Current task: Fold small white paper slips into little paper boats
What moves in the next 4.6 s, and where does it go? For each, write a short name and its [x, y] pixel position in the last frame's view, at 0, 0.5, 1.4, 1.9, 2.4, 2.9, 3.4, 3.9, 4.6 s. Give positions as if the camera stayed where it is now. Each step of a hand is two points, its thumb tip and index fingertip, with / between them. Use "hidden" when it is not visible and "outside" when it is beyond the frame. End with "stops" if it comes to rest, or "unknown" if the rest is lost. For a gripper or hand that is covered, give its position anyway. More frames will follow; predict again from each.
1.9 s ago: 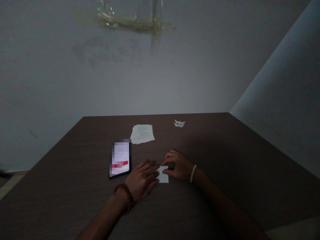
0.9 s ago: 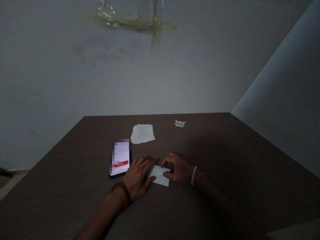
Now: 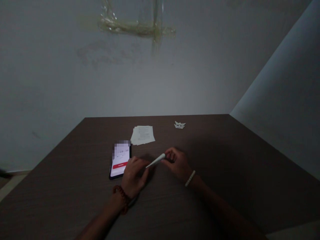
small white paper slip: [156, 161] [154, 163] [156, 172] [158, 172] [158, 172] [159, 172] [160, 173] stops
left hand: [150, 167]/[151, 166] [151, 177]/[159, 174] [151, 164]/[149, 164] [152, 164]/[150, 162] [151, 164]/[149, 160] [151, 164]/[150, 161] [151, 164]/[151, 164] [153, 166]/[154, 167] [155, 166]/[154, 163]
right hand: [162, 162]/[165, 156] [160, 160]/[161, 155] [158, 168]/[159, 155] [159, 161]/[157, 162] [160, 162]/[158, 161] [160, 162]/[158, 161] [159, 163]/[159, 162] [160, 162]/[159, 165] [160, 162]/[160, 165]

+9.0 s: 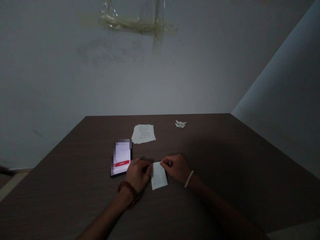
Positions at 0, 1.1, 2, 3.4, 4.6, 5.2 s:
small white paper slip: [159, 175] [160, 174] [165, 173] stops
left hand: [151, 165]/[152, 167] [153, 169]/[153, 168] [156, 174]/[158, 167] [157, 175]/[160, 164] stops
right hand: [161, 164]/[161, 165] [162, 164]/[162, 164] [162, 165]/[161, 164] [167, 166]/[161, 165] [174, 168]/[169, 167] [180, 169]/[175, 170]

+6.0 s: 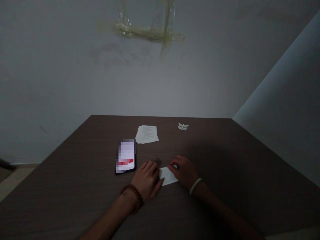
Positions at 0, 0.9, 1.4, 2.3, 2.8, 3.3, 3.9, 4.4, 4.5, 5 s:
small white paper slip: [169, 175] [170, 176] [170, 175] [170, 175] [171, 173] [158, 182] [156, 183] [156, 181] [156, 181] [162, 177]
left hand: [162, 180]/[159, 176] [161, 181]/[161, 177] [161, 180]/[161, 178] [160, 180]/[161, 178] [159, 178]/[160, 176] [157, 172]/[155, 167] [156, 166]/[152, 164] [150, 162]/[151, 163] [152, 165]/[155, 165] [159, 177]/[160, 169]
right hand: [169, 166]/[170, 167] [166, 167]/[170, 167] [173, 161]/[175, 163] [170, 163]/[171, 165] [177, 161]/[174, 161] [167, 183]/[163, 180] [166, 185]/[163, 181] [166, 185]/[164, 182] [167, 184]/[165, 181] [170, 173]/[168, 170]

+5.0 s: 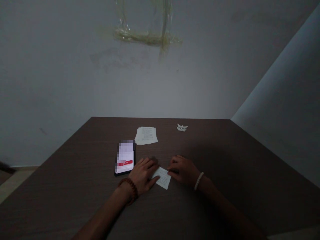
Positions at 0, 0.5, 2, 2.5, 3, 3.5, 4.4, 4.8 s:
small white paper slip: [162, 177] [161, 175] [158, 166] [159, 165] [158, 165] [160, 160] stops
left hand: [158, 177]/[160, 169] [158, 176]/[159, 164] [153, 162]/[153, 165] [155, 165]/[157, 166] [154, 167]/[155, 169] [150, 164]/[152, 163] [153, 167]/[155, 169] [154, 168]/[157, 169]
right hand: [169, 173]/[167, 171] [163, 175]/[163, 167] [172, 161]/[171, 162] [163, 167]/[162, 168] [164, 167]/[162, 168] [171, 161]/[167, 161] [173, 157]/[171, 158] [166, 158]/[166, 164]

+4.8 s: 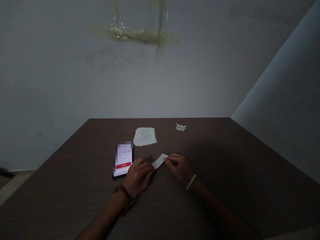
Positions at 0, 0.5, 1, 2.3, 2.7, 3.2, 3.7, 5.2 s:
small white paper slip: [159, 161] [159, 168] [159, 171] [161, 176] [161, 177] [162, 178] stops
left hand: [153, 170]/[156, 171] [153, 170]/[155, 161] [158, 180]/[159, 161] [157, 180]/[161, 177] [159, 183]/[162, 175] [159, 183]/[162, 179] [159, 183]/[160, 182] [158, 183]/[163, 177]
right hand: [165, 160]/[165, 165] [166, 162]/[166, 163] [164, 164]/[164, 163] [164, 172]/[164, 171] [164, 174]/[165, 172] [164, 175]/[165, 173] [164, 177]/[165, 174] [163, 184]/[164, 175]

